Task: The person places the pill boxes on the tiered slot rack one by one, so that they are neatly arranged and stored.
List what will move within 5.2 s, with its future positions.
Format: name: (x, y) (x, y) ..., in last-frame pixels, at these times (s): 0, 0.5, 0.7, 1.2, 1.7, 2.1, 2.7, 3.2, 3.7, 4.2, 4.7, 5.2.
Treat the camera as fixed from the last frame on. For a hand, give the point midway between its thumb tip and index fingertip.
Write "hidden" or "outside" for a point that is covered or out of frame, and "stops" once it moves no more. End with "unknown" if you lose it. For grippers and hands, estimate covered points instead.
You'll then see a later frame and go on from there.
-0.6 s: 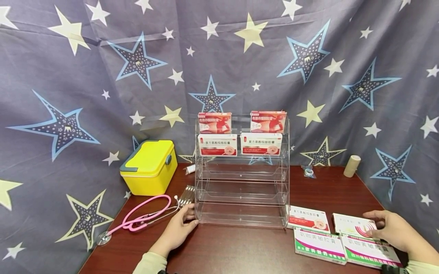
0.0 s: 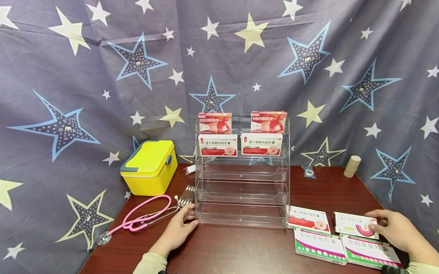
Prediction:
white pill box with red swirl: (357, 225) (355, 220) (354, 217) (352, 205) (322, 160) (251, 162) (223, 167) (218, 168) stops
right hand: (361, 220) (362, 216) (362, 214) (362, 204) (334, 165) (262, 160) (231, 164) (226, 164) (224, 165) (225, 165) (258, 173) (306, 202)

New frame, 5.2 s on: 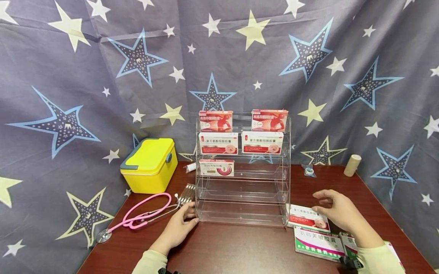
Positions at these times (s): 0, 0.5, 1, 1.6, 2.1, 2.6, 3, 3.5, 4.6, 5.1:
white and red pill box: (308, 217) (309, 218) (310, 217) (315, 214) (322, 197) (307, 152) (275, 150) (265, 159) (262, 167) (262, 167)
right hand: (307, 202) (310, 215) (312, 214) (319, 209) (334, 194) (325, 154) (291, 151) (278, 157) (275, 162) (275, 162)

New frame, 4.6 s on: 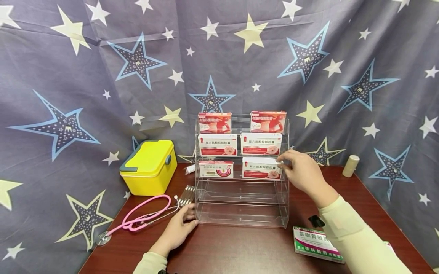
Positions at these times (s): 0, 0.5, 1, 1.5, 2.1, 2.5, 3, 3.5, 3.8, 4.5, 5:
green and white pill box: (357, 248) (357, 248) (357, 248) (357, 248) (357, 248) (370, 250) (370, 243) (366, 236) (365, 232) (344, 194) (265, 176)
right hand: (273, 163) (273, 163) (279, 164) (334, 204) (360, 237) (361, 241) (363, 233) (368, 223) (370, 221) (352, 195) (276, 179)

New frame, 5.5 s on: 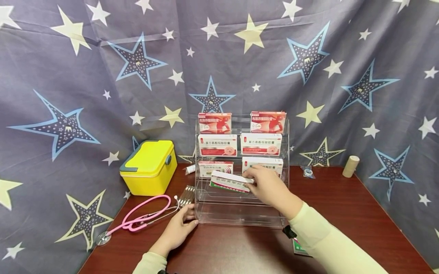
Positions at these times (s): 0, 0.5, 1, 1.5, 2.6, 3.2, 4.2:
green and white pill box: (231, 182) (222, 187) (219, 189) stops
green and white pill box: (300, 248) (300, 248) (300, 248) (300, 248) (300, 248) (300, 248) (319, 238)
right hand: (239, 182) (230, 185) (227, 186) (227, 185) (265, 193) (320, 224) (323, 232)

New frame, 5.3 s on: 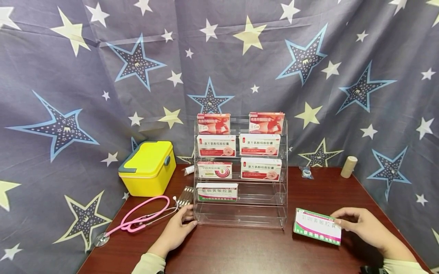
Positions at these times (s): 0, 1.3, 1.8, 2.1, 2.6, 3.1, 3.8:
green and white pill box: (318, 227) (267, 176) (264, 184) (264, 186) (262, 189) stops
right hand: (327, 217) (283, 177) (277, 182) (276, 184) (272, 185) (273, 189) (273, 190)

